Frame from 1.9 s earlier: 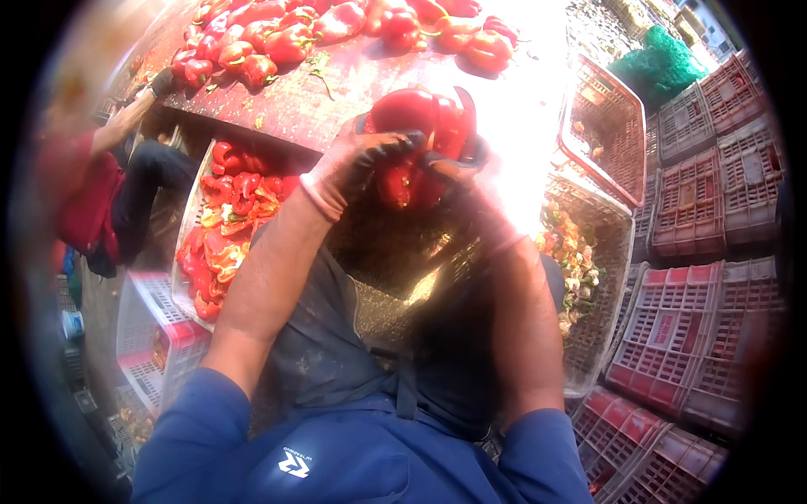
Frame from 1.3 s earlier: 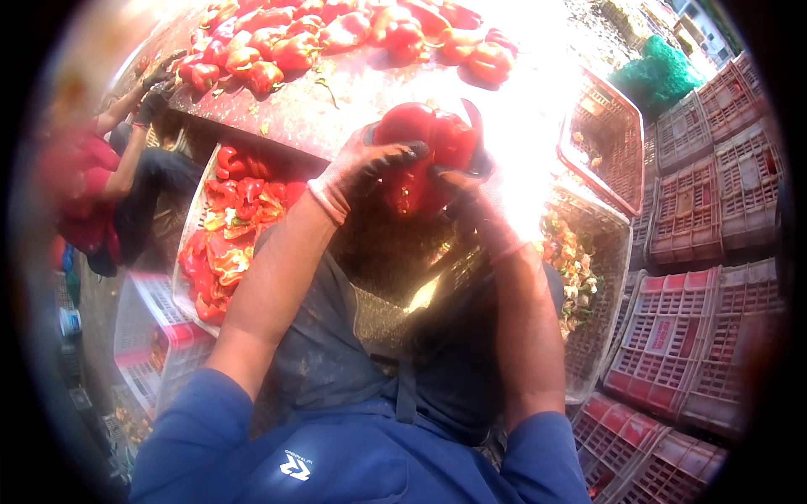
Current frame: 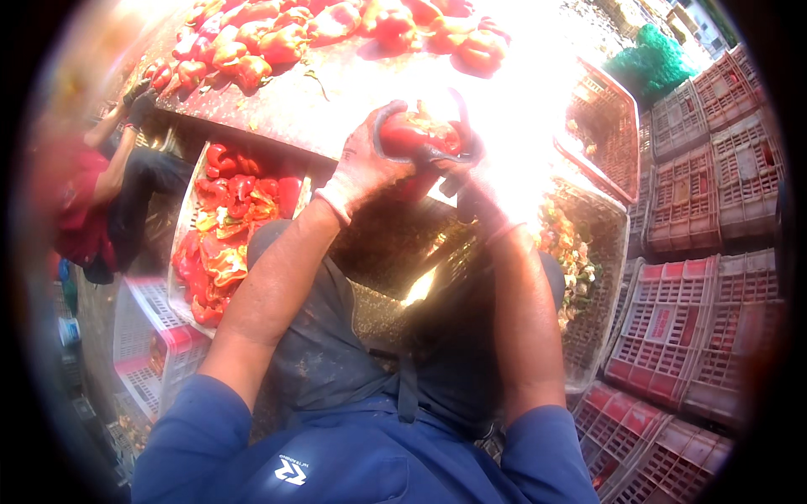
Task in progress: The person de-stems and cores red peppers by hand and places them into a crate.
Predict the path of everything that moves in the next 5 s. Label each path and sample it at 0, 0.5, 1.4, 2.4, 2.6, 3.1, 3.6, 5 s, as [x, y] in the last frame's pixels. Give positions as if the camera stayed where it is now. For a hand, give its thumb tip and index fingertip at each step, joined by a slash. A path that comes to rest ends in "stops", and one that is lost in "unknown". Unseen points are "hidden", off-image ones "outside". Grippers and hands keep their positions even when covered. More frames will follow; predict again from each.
large red bell pepper: [417, 149] [418, 150] [410, 146] [410, 159] [410, 153] [408, 155] [407, 171] [429, 155]
curved knife: [463, 113] [444, 126] [463, 116] [458, 123] stops
left hand: [421, 165]/[402, 108] [416, 174]/[406, 119] [411, 167]/[411, 110] [414, 162]/[411, 119] [413, 163]/[409, 113] [407, 165]/[413, 116] [405, 175]/[417, 125] [435, 168]/[434, 115]
right hand: [426, 156]/[438, 134] [418, 173]/[434, 148] [432, 139]/[437, 137] [424, 148]/[428, 135] [426, 144]/[426, 138] [421, 153]/[431, 137] [418, 157]/[428, 133] [440, 129]/[441, 140]

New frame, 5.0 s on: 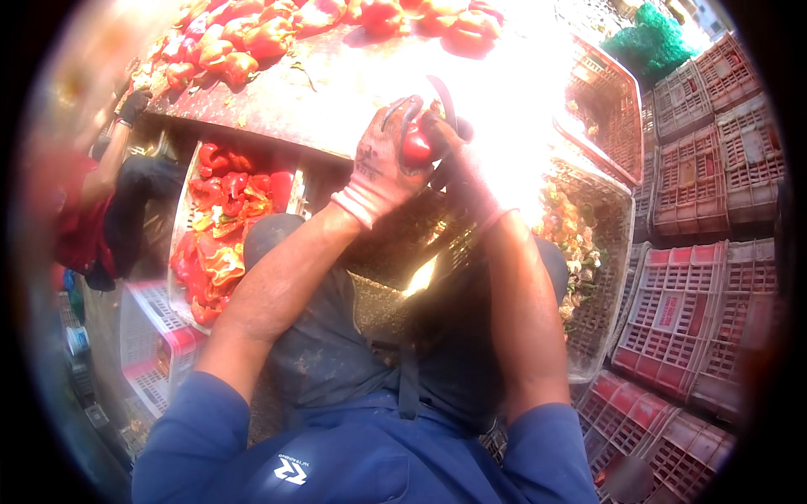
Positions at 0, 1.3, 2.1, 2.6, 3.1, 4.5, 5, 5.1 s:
large red bell pepper: [419, 141] [413, 173] [412, 150] [390, 172] [275, 181] [204, 282] [185, 236] [186, 228]
curved knife: [445, 103] hidden [615, 290] [578, 174] hidden [242, 263] [233, 259] [232, 259]
left hand: [427, 155]/[421, 99] [421, 158]/[415, 134] [408, 124]/[399, 106] [386, 150]/[368, 118] [260, 172]/[236, 149] [181, 261]/[192, 223] [147, 210]/[165, 176] [146, 204]/[164, 169]
right hand: [428, 114]/[433, 126] [453, 109]/[442, 124] [605, 297]/[613, 300] [534, 200]/[541, 187] [408, 229]/[401, 223] [248, 303]/[246, 282] [226, 271]/[218, 253] [223, 268]/[219, 248]

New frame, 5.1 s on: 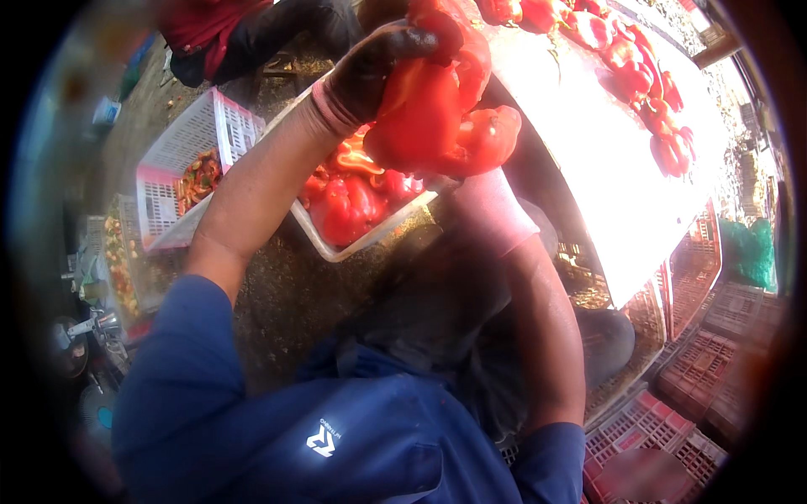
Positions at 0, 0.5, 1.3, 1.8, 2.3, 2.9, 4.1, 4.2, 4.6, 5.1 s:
large red bell pepper: [436, 107] [392, 100] [409, 131] [416, 134] [399, 136] [426, 158] [426, 158] [426, 158] hidden hidden
curved knife: [445, 171] [420, 157] [448, 150] [464, 152] [420, 153] [435, 157] [662, 185] [667, 201] [679, 246] [688, 250]
left hand: [416, 43]/[454, 33] [355, 67]/[392, 60] [365, 129]/[366, 111] [358, 115]/[393, 96] [293, 154]/[299, 141] [299, 151]/[273, 131] [411, 187]/[406, 155] [410, 187]/[406, 155] [405, 179]/[401, 152] [557, 117]/[564, 72]
right hand: [423, 170]/[425, 147] [398, 181]/[403, 182] [398, 163]/[413, 154] [423, 159]/[421, 152] [380, 176]/[401, 167] [414, 173]/[422, 182] [606, 195]/[607, 165] [605, 208]/[615, 176] [680, 219]/[660, 199] [691, 243]/[666, 222]

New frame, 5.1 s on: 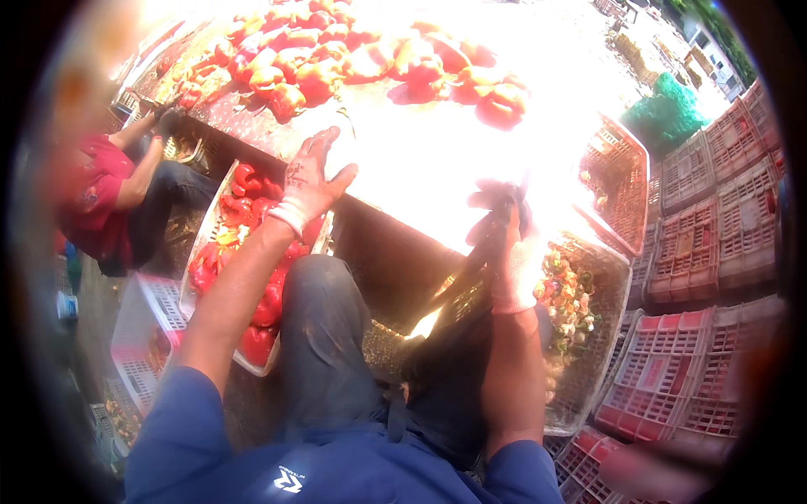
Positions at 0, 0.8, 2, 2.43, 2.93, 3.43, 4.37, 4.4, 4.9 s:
curved knife: [525, 189] [475, 171] [450, 184] [447, 179] [439, 186] [433, 222] [468, 191] [467, 189] [471, 184]
round red bell pepper: [421, 71] [420, 63] [382, 151] [400, 170] [416, 182] [392, 159] [425, 213] stops
left hand: [350, 169]/[332, 129] [438, 82]/[411, 59] [371, 151]/[376, 126] [410, 192]/[396, 137] [422, 204]/[418, 150] [390, 162]/[384, 129] [442, 204]/[437, 174] [441, 205]/[437, 175] [434, 208]/[443, 184]
right hand: [512, 183]/[487, 183] [466, 197]/[465, 179] [445, 206]/[452, 194] [456, 218]/[451, 203] [442, 214]/[447, 215] [446, 243]/[452, 237] [428, 227]/[445, 209] stops

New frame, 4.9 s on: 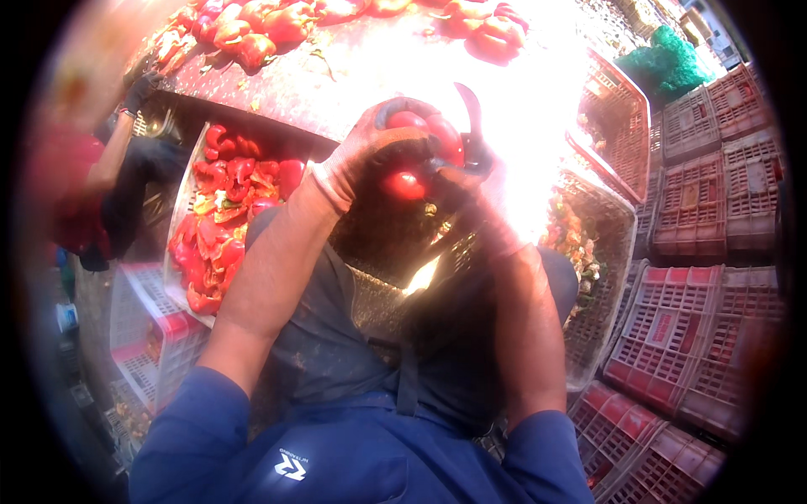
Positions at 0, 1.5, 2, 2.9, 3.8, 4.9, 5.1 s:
curved knife: [473, 116] [460, 110] [387, 111] [273, 167] [283, 168] [249, 227] [243, 248]
round red bell pepper: [419, 154] [377, 164] [317, 192] [233, 218] [234, 215] [236, 247] [237, 260]
pale pepper core with green stem: hidden [359, 187] [307, 213] [223, 218] [221, 214] [237, 241] [238, 250]
left hand: [432, 142]/[440, 116] [366, 144]/[383, 113] [288, 177]/[298, 148] [200, 222]/[193, 219] [200, 211]/[201, 193] [241, 247]/[229, 226] [238, 253]/[233, 230]
right hand: [429, 166]/[441, 143] [417, 157]/[402, 124] [349, 172]/[337, 153] [241, 213]/[249, 201] [254, 207]/[260, 200] [250, 271]/[242, 227] [253, 277]/[240, 236]

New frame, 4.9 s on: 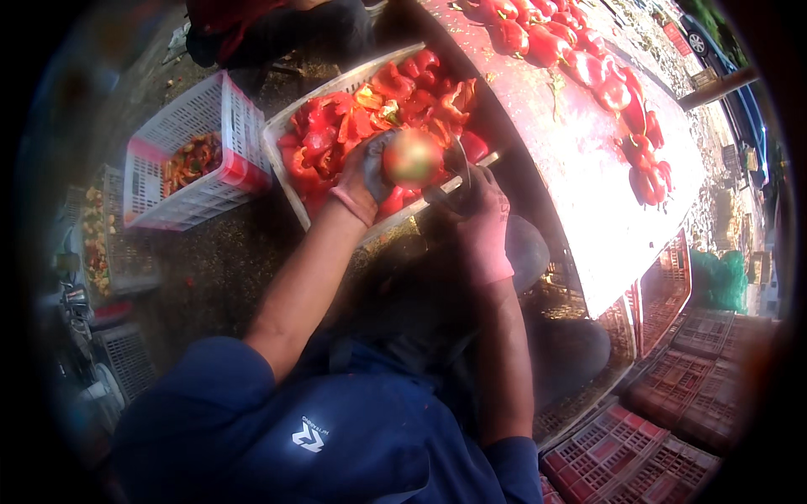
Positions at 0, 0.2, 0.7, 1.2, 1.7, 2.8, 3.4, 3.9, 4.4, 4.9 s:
curved knife: [462, 164] [427, 170] [449, 162] [471, 154] [545, 166] [640, 222] [634, 223] [627, 216] [634, 225] [675, 266]
round red bell pepper: [406, 161] [398, 171] [399, 179] [406, 174] [376, 144] hidden hidden hidden hidden hidden
pale pepper core with green stem: [411, 157] [407, 165] [418, 167] [434, 170] [493, 169] [599, 220] [597, 225] [590, 220] [597, 223] [641, 246]
small green pepper stem piece: hidden hidden hidden hidden hidden hidden [376, 106] [378, 99] [379, 92] [521, 111]
left hand: [413, 165]/[414, 140] [407, 168]/[416, 146] [405, 151]/[405, 151] [418, 154]/[421, 152] [388, 123]/[381, 113] [445, 134]/[449, 127] [377, 92]/[373, 85] [389, 108]/[378, 107] [372, 82]/[367, 79] [492, 93]/[506, 91]
right hand: [426, 194]/[451, 157] [411, 198]/[435, 160] [419, 196]/[439, 167] [451, 173]/[447, 179] [519, 176]/[499, 183] [593, 238]/[601, 226] [619, 234]/[599, 228] [612, 226]/[593, 232] [616, 238]/[599, 228] [662, 265]/[644, 259]

